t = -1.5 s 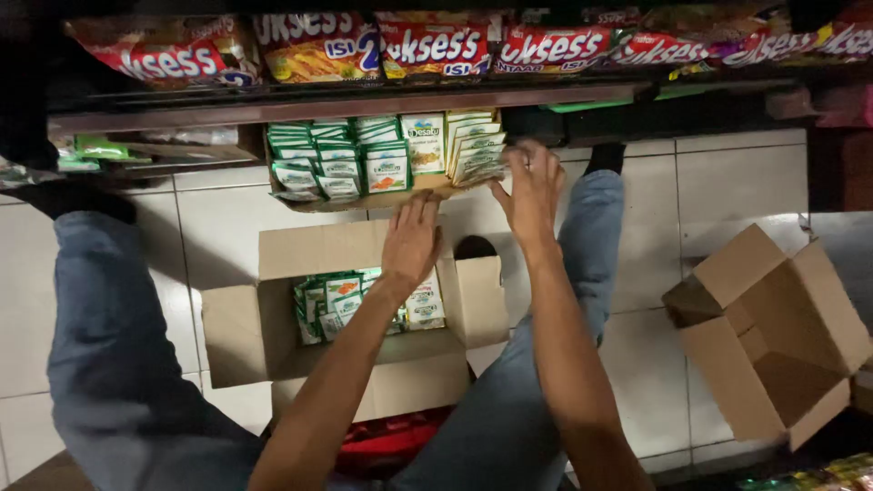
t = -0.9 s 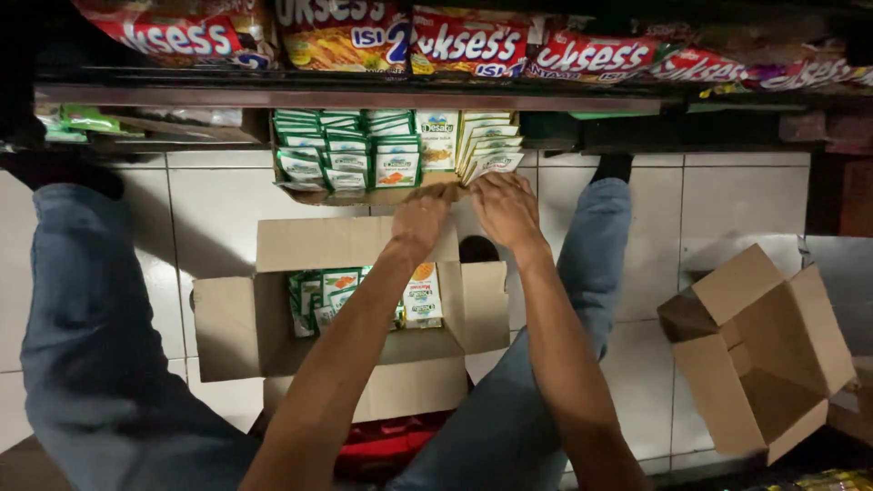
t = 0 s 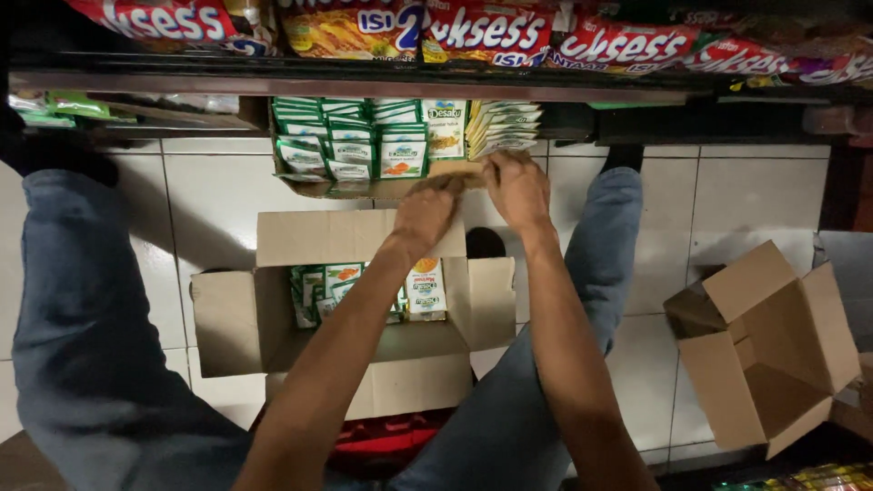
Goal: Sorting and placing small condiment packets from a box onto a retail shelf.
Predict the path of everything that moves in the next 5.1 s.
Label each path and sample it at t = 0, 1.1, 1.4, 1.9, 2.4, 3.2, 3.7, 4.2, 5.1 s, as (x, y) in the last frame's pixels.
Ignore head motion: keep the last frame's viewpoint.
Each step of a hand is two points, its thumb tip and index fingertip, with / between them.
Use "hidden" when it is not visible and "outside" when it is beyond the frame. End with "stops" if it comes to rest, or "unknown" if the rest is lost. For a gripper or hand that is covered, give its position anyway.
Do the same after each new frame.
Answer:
white and yellow seasoning packet: (426, 284) (426, 284) (426, 284) (426, 284) (426, 284) (408, 291) (320, 347) (324, 333) (395, 296)
left hand: (451, 199)/(458, 182) (475, 196)/(466, 151) (480, 184)/(467, 143) (322, 286)/(331, 266) (294, 329)/(301, 307) (301, 318)/(309, 297) (304, 347)/(315, 314) (311, 337)/(316, 317) (321, 338)/(328, 318)
right hand: (487, 163)/(487, 160) (494, 136)/(523, 94) (497, 174)/(494, 159) (405, 273)/(410, 268) (438, 290)/(425, 248) (400, 300)/(400, 288) (382, 336)/(345, 330) (379, 326)/(357, 321) (422, 298)/(417, 283)

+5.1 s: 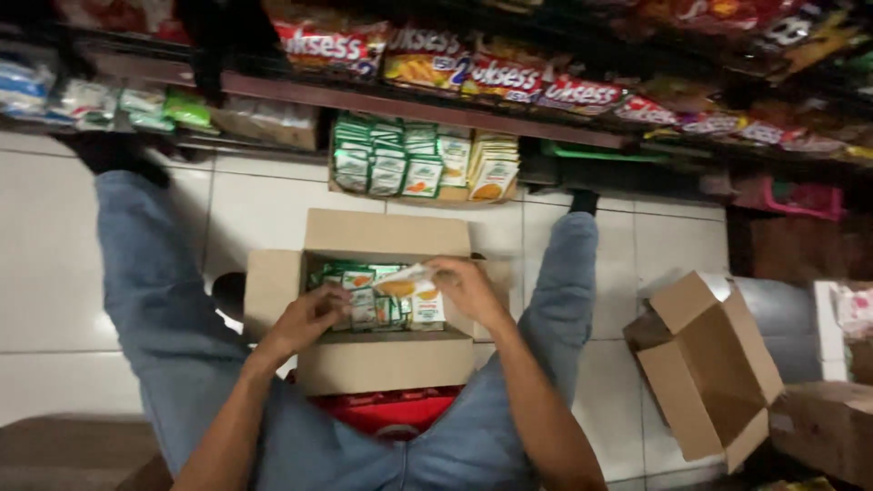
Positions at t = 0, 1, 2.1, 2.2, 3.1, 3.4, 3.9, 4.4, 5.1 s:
white and yellow seasoning packet: (408, 281) (495, 182) (498, 169) stops
white and yellow seasoning packet: hidden (426, 298) (426, 298) (426, 298) (399, 287) (351, 306) (367, 310) (368, 314) (425, 250)
left hand: (345, 316)/(350, 302) (340, 316)/(342, 306) (341, 313)/(338, 304) (340, 313)/(335, 301) (340, 307)/(329, 300) (328, 295)/(337, 290) (341, 314)/(340, 297) (346, 318)/(346, 299) (328, 298)/(330, 295)
right hand: (430, 282)/(425, 272) (507, 185)/(505, 178) (422, 302)/(420, 279) (421, 294)/(421, 275) (404, 290)/(395, 284) (382, 315)/(371, 309) (394, 297)/(389, 281) (386, 302)/(388, 302) (446, 253)/(445, 242)

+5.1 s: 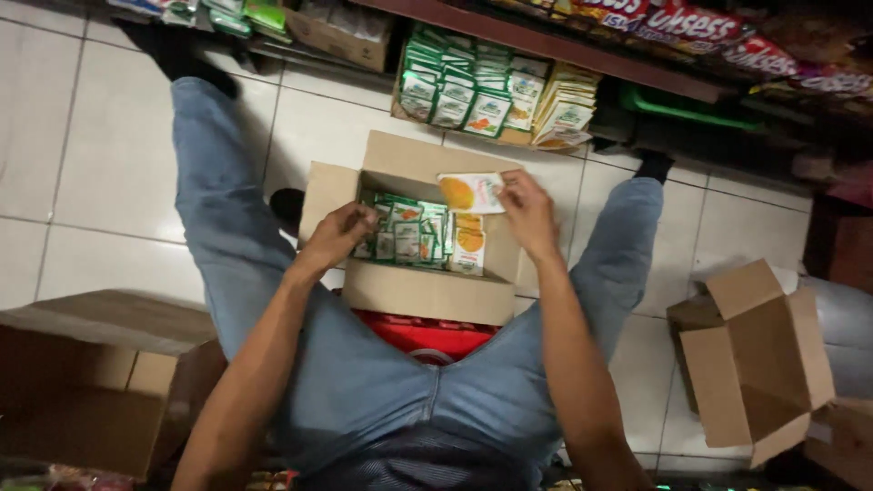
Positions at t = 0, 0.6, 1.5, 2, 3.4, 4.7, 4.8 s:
white and yellow seasoning packet: (473, 192) (598, 140) (559, 125) (564, 131) stops
white and yellow seasoning packet: (468, 252) (468, 252) (468, 252) (468, 252) (467, 247) (455, 227) (453, 229)
left hand: (374, 220)/(375, 219) (381, 236)/(381, 236) (404, 243)/(406, 240) (410, 239)/(407, 235) (398, 240)/(395, 233) (426, 231)/(430, 231) (426, 230)/(430, 231)
right hand: (495, 196)/(496, 184) (624, 138)/(627, 133) (561, 136)/(562, 125) (519, 147)/(523, 138) (463, 233)/(468, 230) (439, 257)/(437, 237) (436, 259)/(436, 239)

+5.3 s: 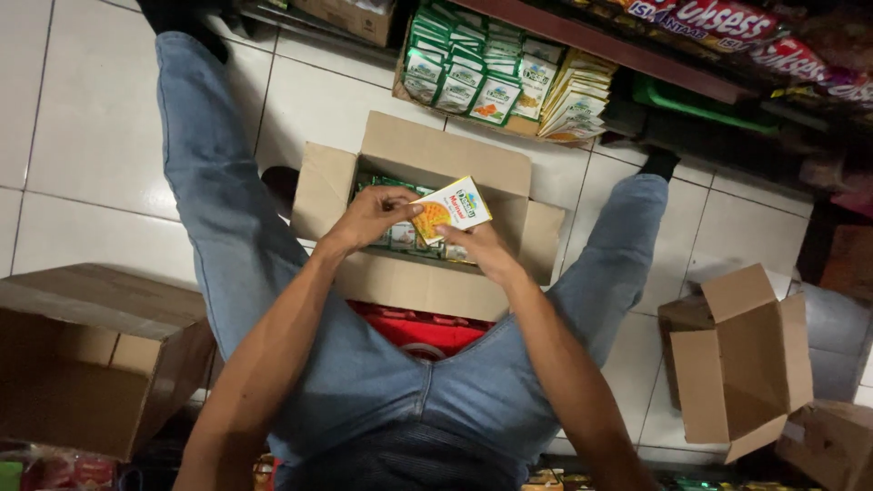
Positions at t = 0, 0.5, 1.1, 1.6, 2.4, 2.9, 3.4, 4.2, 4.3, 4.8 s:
white and yellow seasoning packet: (450, 210) (477, 206) (592, 126) (571, 124) (587, 129) stops
left hand: (420, 210)/(424, 208) (424, 226)/(429, 210) (412, 235)/(409, 231) (424, 237)/(423, 232) (422, 239)/(416, 235) (414, 237)/(411, 230) (408, 233)/(403, 228) (404, 241)/(399, 236) (403, 241)/(399, 240) (405, 237)/(402, 231)
right hand: (438, 232)/(440, 214) (498, 213)/(499, 202) (602, 129)/(596, 124) (581, 136)/(570, 132) (479, 208)/(481, 192) (433, 252)/(448, 232) (438, 252)/(443, 241) (466, 251)/(474, 217) (467, 249)/(476, 217) (481, 235)/(480, 231)

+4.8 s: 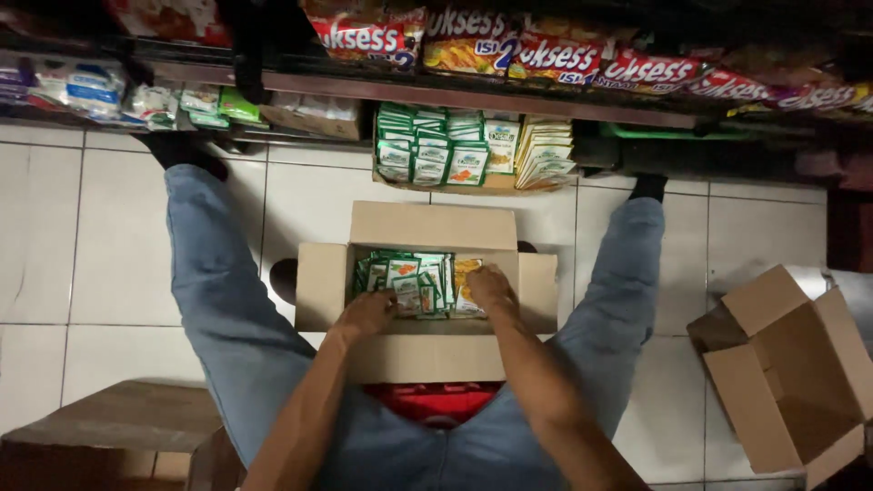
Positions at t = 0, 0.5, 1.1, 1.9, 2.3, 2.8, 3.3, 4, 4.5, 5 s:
white and yellow seasoning packet: (471, 291) (440, 284) (428, 304) (429, 303) (427, 299) (487, 281) (564, 176) (539, 172) stops
left hand: (397, 306)/(395, 300) (421, 311)/(425, 297) (412, 301)/(412, 299) (413, 301)/(412, 298) (412, 298)/(411, 294) (426, 304)/(426, 290) (488, 230)/(488, 210) (511, 192)/(511, 181) (509, 192)/(506, 185) (506, 189)/(505, 186)
right hand: (477, 285)/(475, 281) (451, 299)/(449, 278) (422, 325)/(418, 305) (418, 327)/(415, 305) (437, 305)/(434, 296) (510, 276)/(506, 261) (574, 186)/(572, 175) (558, 185)/(557, 177) (554, 183)/(554, 179) (545, 188)/(545, 183)

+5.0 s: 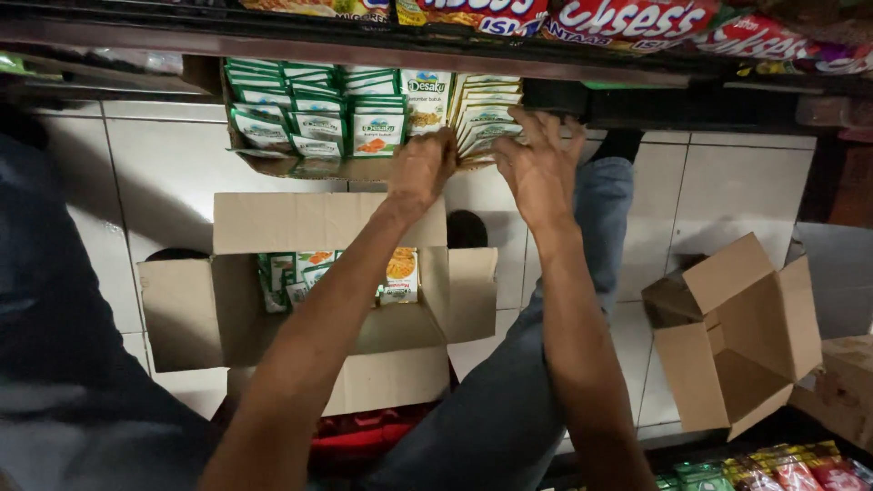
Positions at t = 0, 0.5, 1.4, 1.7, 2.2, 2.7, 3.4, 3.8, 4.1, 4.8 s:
white and yellow seasoning packet: (487, 140) (483, 143) (505, 152) stops
white and yellow seasoning packet: (400, 276) (400, 276) (400, 276) (400, 276) (406, 284) (342, 321) (332, 374) (324, 350) stops
left hand: (452, 151)/(450, 146) (459, 181)/(458, 172) (255, 332)/(262, 312) (280, 346)/(284, 322) (284, 341)/(288, 320) (320, 386)/(327, 358) (308, 370)/(313, 356) (288, 351)/(290, 338) (284, 356)/(291, 344) (284, 356)/(291, 346)
right hand: (499, 160)/(500, 153) (499, 167)/(499, 153) (401, 279)/(394, 258) (409, 289)/(411, 243) (413, 265)/(410, 257) (371, 330)/(382, 309) (357, 338)/(361, 323) (363, 336)/(365, 321) (364, 335)/(364, 317) (363, 335)/(364, 314)

